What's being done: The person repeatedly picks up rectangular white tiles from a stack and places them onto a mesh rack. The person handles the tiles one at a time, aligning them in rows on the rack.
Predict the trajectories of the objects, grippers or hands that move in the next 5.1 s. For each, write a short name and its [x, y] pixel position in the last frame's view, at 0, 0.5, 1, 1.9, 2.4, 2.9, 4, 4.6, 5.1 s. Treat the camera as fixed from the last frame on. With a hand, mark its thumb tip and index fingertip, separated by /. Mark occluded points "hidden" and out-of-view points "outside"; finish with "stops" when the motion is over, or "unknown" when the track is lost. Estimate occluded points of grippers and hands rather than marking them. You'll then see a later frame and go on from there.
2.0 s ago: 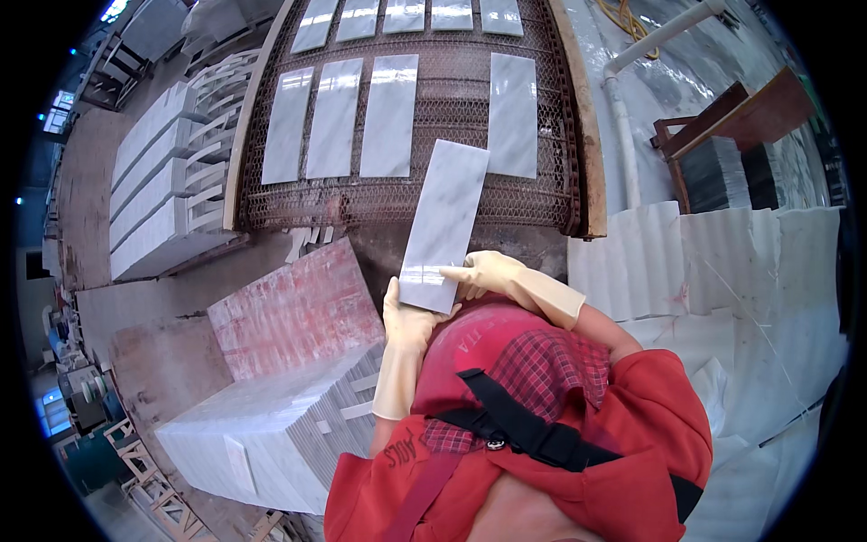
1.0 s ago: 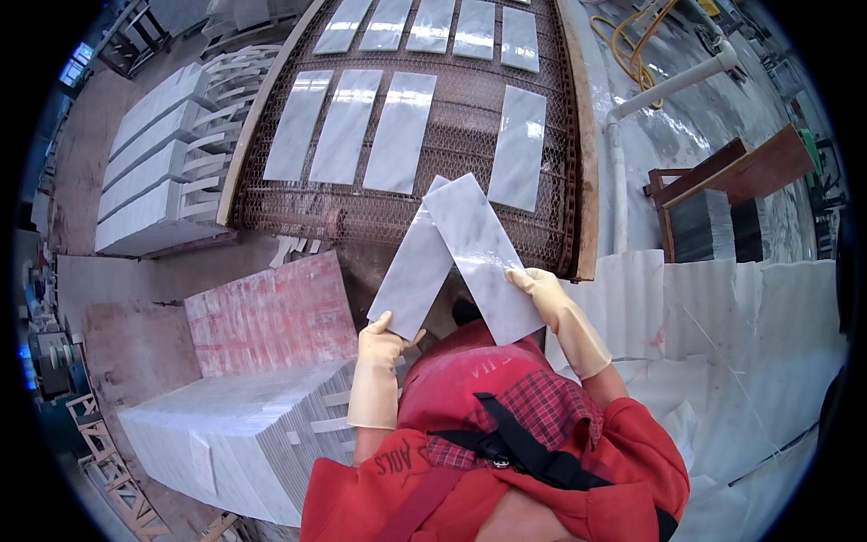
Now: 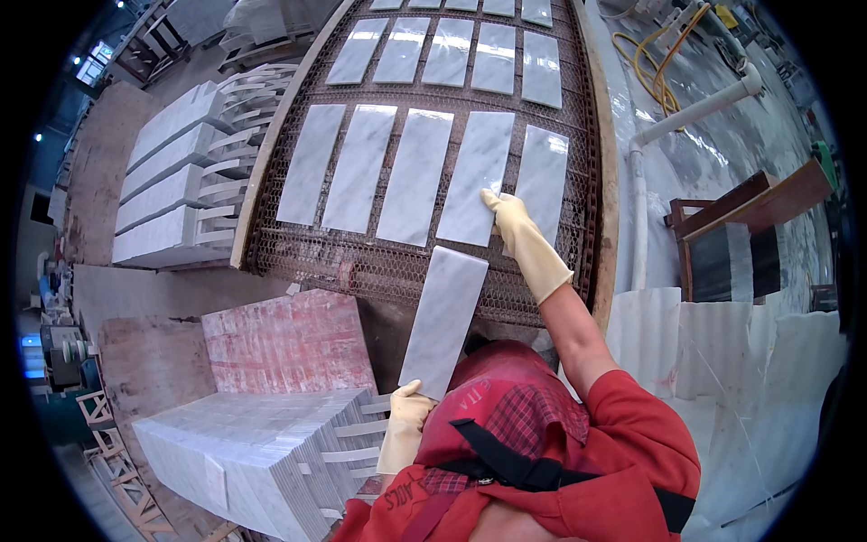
left hand: [411, 380]/[441, 392] [426, 386]/[430, 381] [432, 388]/[428, 376] [406, 373]/[425, 357] [398, 359]/[428, 347] [400, 359]/[428, 345] [399, 375]/[413, 363] [388, 364]/[412, 355] [388, 361]/[411, 349]
right hand: [481, 190]/[477, 202] [482, 198]/[485, 204] [504, 198]/[541, 169] [505, 193]/[536, 172] [512, 273]/[519, 260] [446, 338]/[444, 339] [447, 355]/[448, 368] [443, 358]/[445, 363] [451, 354]/[448, 351]

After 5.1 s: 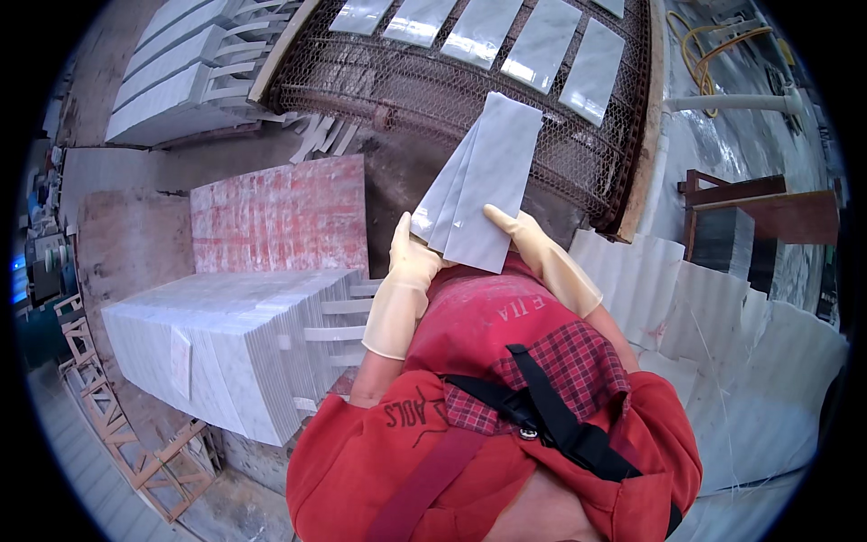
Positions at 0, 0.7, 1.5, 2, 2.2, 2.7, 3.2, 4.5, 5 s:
white marble tile: [436, 203] [438, 172] [337, 106] [292, 114] [290, 118] [290, 114] [305, 107] [313, 100] [308, 98]
white marble tile: [448, 210] [458, 197] [469, 186] [462, 181] [462, 177] [466, 175] [467, 180] [467, 173] [464, 169]
white marble tile: [458, 203] [474, 203] [483, 186] [479, 180] [482, 178] [486, 177] [487, 182] [486, 177] [482, 173]
white marble tile: [493, 183] [509, 182] [514, 168] [510, 165] [512, 167] [514, 164] [517, 166] [517, 160] [513, 157]
left hand: [410, 215]/[435, 207] [437, 205]/[452, 204] [328, 188]/[335, 172] [285, 169]/[293, 162] [289, 165]/[299, 155] [299, 155]/[309, 147] [304, 159]/[313, 155] [300, 163]/[309, 159] [291, 164]/[304, 154]
right hand: [490, 208]/[481, 211] [510, 214]/[496, 211] [517, 199]/[500, 192] [509, 192]/[496, 192] [511, 191]/[499, 194] [513, 184]/[503, 191] [514, 188]/[502, 193] [516, 180]/[503, 188] [512, 174]/[497, 182]

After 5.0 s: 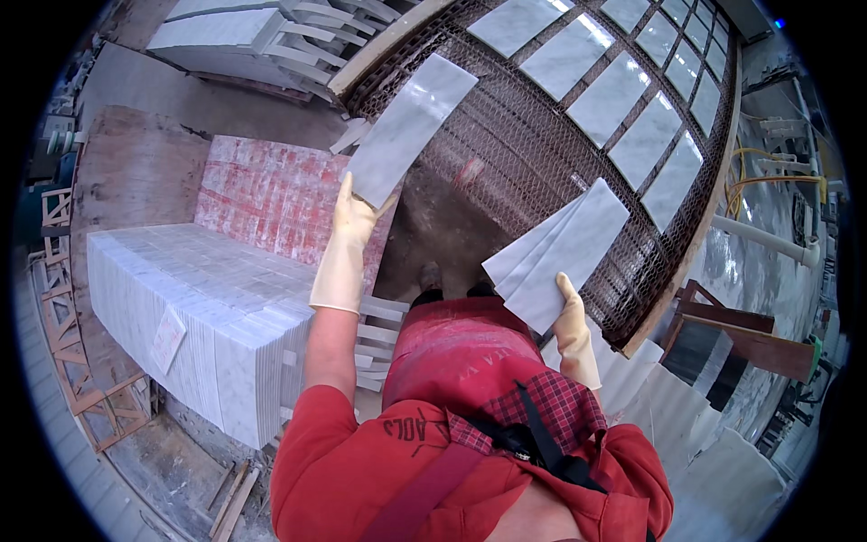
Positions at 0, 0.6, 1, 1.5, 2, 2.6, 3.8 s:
white marble tile: [409, 129] [429, 111] stops
white marble tile: [522, 253] [523, 239] [523, 234] [490, 204] [471, 166] [472, 161] [485, 144]
white marble tile: [534, 260] [532, 253] [546, 260] [565, 278] [548, 277] [500, 261] [505, 243]
white marble tile: [568, 256] [566, 253] [579, 259] [601, 264] [590, 269] [541, 249] [545, 252]
left hand: [348, 175]/[362, 167] [507, 249]/[525, 258] [509, 234]/[515, 231] [422, 224]/[436, 212] [429, 202]/[435, 187] [427, 203]/[445, 205] [488, 257]/[504, 255]
right hand: [562, 274]/[543, 272] [562, 267]/[546, 265] [582, 274]/[561, 267] [609, 289]/[584, 277] [589, 293]/[577, 280] [543, 271]/[528, 264] [551, 262]/[532, 269]

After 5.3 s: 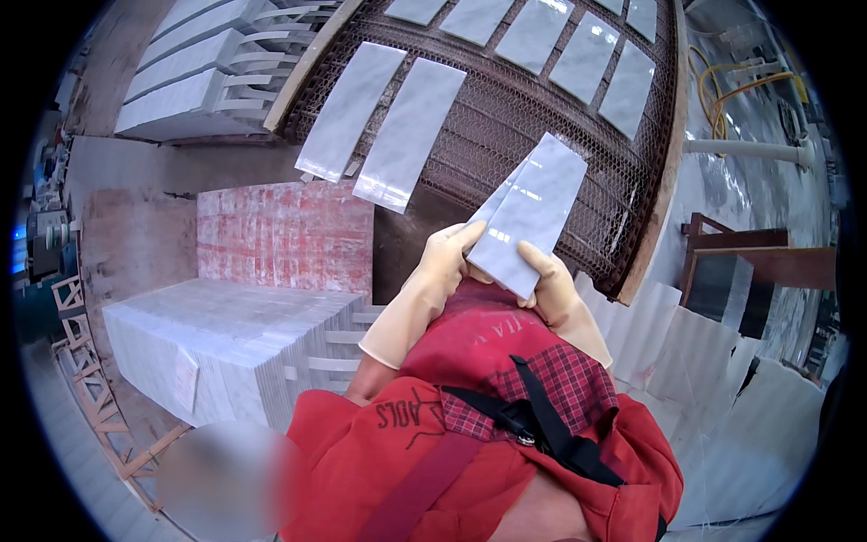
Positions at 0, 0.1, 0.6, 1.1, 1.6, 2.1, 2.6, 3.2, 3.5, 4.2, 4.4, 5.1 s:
white marble tile: [497, 199] [501, 202] [508, 182] [476, 149] [476, 149] [479, 147] [483, 135] stops
white marble tile: [528, 215] [534, 217] [611, 228] [576, 202] [533, 179] [542, 179] [540, 177] [540, 176] [546, 172] [544, 168] [546, 168] [547, 159]
left hand: [480, 221]/[491, 233] [486, 224]/[496, 233] [453, 200]/[458, 198] [440, 195]/[446, 187] [441, 193]/[449, 189] [440, 188]/[448, 187] [395, 185]/[413, 187] [386, 180]/[403, 183] [388, 181]/[405, 184] [389, 190]/[403, 189] [388, 208]/[402, 204] [401, 233]/[413, 229]
right hand: [528, 242]/[511, 260] [532, 246]/[516, 262] [620, 269]/[597, 268] [581, 241]/[565, 235] [530, 214]/[523, 212] [532, 211]/[527, 206] [525, 212]/[521, 214] [525, 208]/[523, 215] [536, 205]/[532, 200] [538, 200]/[535, 197] [538, 200]/[534, 195] [547, 233]/[549, 218]

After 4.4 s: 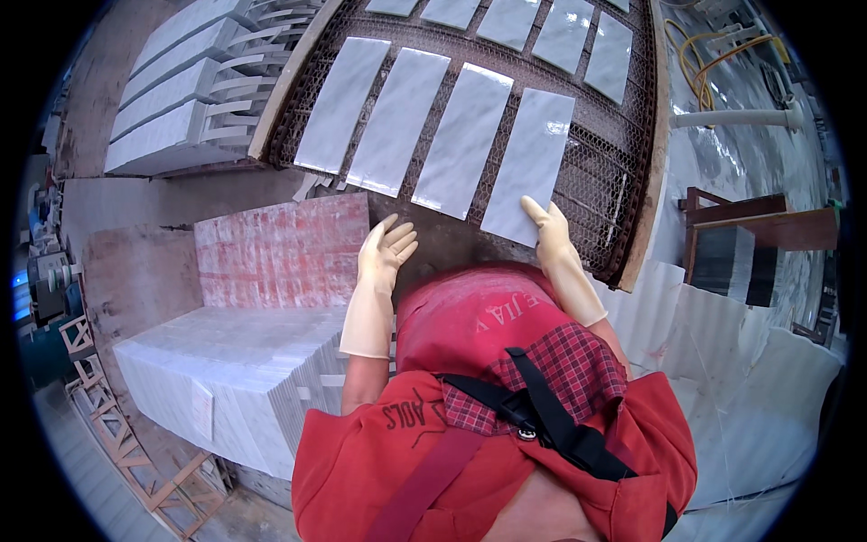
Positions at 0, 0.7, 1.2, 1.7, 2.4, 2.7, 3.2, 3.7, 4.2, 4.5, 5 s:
left hand: [379, 222]/[393, 217] [395, 245]/[407, 239] [404, 293]/[411, 286] [425, 331]/[428, 323] [451, 454]/[450, 445] [486, 468]/[485, 458] [456, 467]/[465, 457] [392, 481]/[397, 470] [356, 454]/[367, 450] [312, 443]/[319, 441] [310, 435]/[316, 431]
right hand: [525, 198]/[522, 193] [538, 231]/[539, 214] [522, 215]/[523, 183] [485, 220]/[479, 180] [478, 239]/[479, 215] [453, 382]/[450, 361] [420, 398]/[420, 380] [367, 445]/[371, 430] [329, 418]/[336, 408] [298, 392]/[299, 375] [293, 393]/[302, 375]

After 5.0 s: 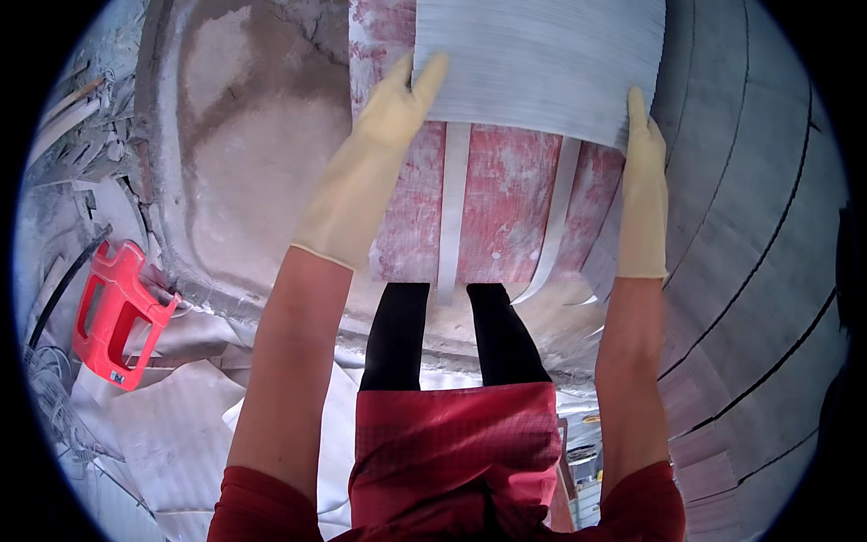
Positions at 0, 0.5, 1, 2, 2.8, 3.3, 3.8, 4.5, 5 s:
small stack of white marble tiles: [531, 108] [500, 138] [508, 142] [470, 268] [450, 515] [576, 514] [638, 487] [699, 458] [707, 443]
left hand: [448, 60]/[417, 52] [445, 68]/[428, 60] [430, 80]/[394, 76] [370, 232]/[366, 228] [339, 487]/[355, 467] [561, 523]/[548, 499] [661, 475]/[642, 465] [717, 434]/[703, 427] [711, 420]/[701, 416]
right hand: [632, 88]/[630, 108] [613, 163]/[602, 170] [611, 161]/[595, 159] [586, 220]/[552, 227] [561, 529]/[562, 483] [636, 504]/[628, 479] [669, 480]/[659, 463] [724, 458]/[721, 443] [734, 446]/[731, 432]

